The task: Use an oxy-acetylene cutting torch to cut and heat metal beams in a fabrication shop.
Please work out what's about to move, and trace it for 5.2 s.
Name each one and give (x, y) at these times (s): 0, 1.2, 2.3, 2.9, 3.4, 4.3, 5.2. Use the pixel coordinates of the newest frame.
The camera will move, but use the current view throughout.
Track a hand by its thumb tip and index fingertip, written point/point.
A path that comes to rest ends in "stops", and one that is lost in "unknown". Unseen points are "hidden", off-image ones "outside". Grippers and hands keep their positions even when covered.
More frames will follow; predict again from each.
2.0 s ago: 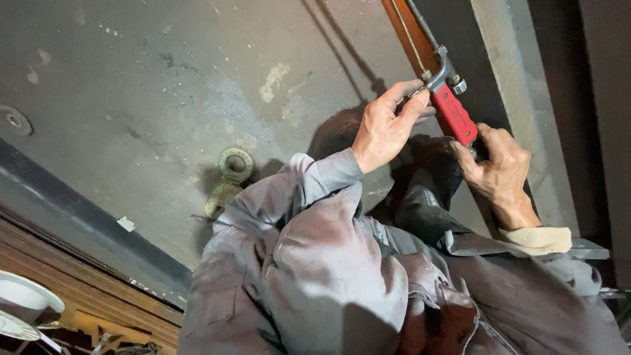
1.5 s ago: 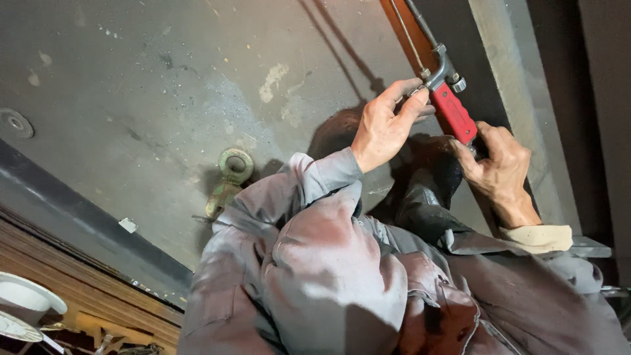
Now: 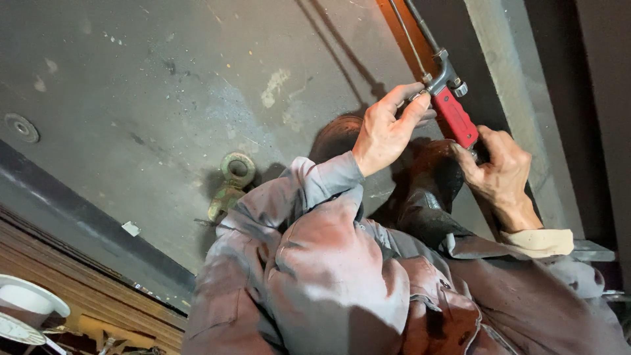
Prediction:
red-handled cutting torch: (443, 96) (443, 96) (442, 95) (443, 96) (442, 96) (176, 226) hidden
left hand: (422, 100)/(427, 88) (423, 102)/(427, 90) (421, 101)/(427, 88) (423, 102)/(427, 88) (423, 101)/(428, 88) (215, 221)/(154, 236) (325, 87)/(315, 54)
right hand: (454, 146)/(478, 132) (454, 146)/(477, 130) (451, 145)/(476, 131) (452, 146)/(476, 129) (453, 144)/(476, 132) (293, 191)/(268, 166) unknown

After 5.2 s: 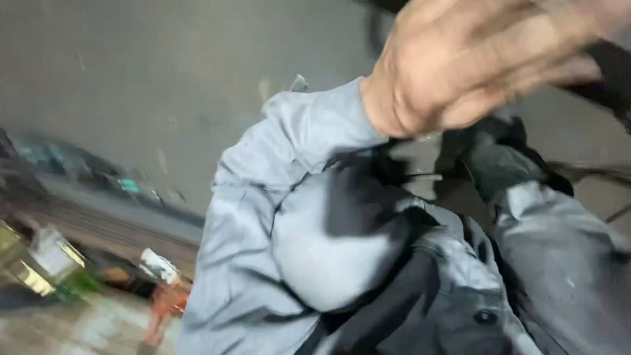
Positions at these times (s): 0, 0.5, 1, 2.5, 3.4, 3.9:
wooden-handled hammer: hidden (341, 77) (330, 139) (383, 79) outside outside
left hand: (529, 48)/outside (263, 19)/(262, 19) (338, 152)/(320, 148) (374, 139)/(360, 115) outside outside

